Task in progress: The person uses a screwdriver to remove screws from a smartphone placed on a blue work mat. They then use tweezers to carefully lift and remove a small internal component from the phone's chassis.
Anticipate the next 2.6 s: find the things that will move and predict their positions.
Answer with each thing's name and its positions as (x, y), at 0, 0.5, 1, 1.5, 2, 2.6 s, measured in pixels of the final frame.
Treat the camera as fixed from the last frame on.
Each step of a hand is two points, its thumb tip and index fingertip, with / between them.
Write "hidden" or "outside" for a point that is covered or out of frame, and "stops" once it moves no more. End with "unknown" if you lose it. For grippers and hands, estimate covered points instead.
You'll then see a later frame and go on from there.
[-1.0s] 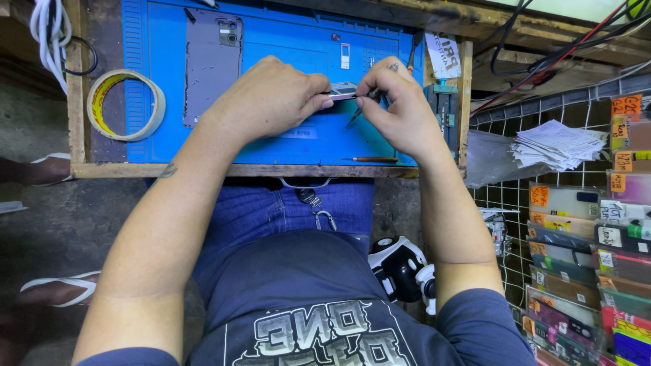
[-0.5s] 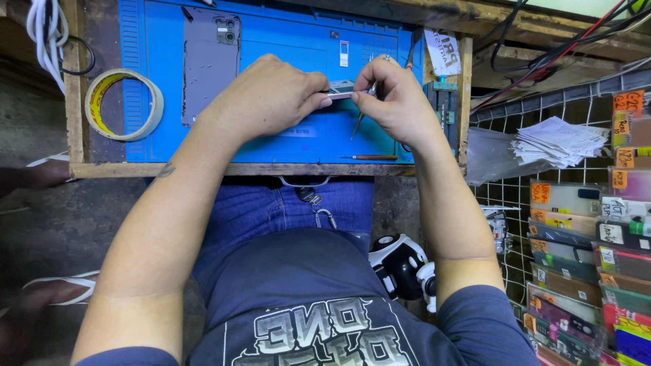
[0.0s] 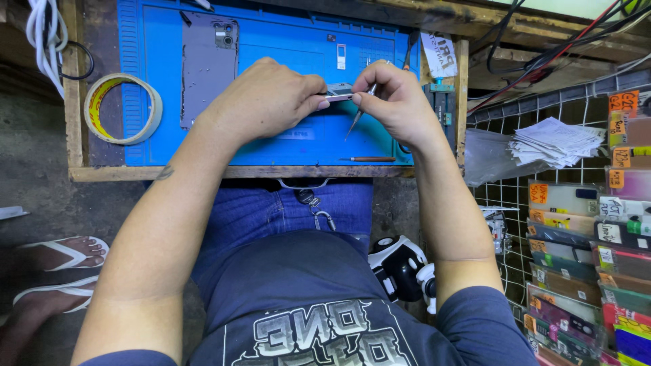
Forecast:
opened smartphone chassis: (336, 94) (337, 92) (343, 80) stops
slim metal precision tool: (359, 114) (360, 112) (358, 95) stops
left hand: (329, 104)/(316, 98) (330, 103)/(312, 98) (334, 85)/(326, 84) (345, 85)/(326, 80) stops
right hand: (354, 98)/(357, 93) (356, 97)/(360, 92) (357, 79)/(359, 71) stops

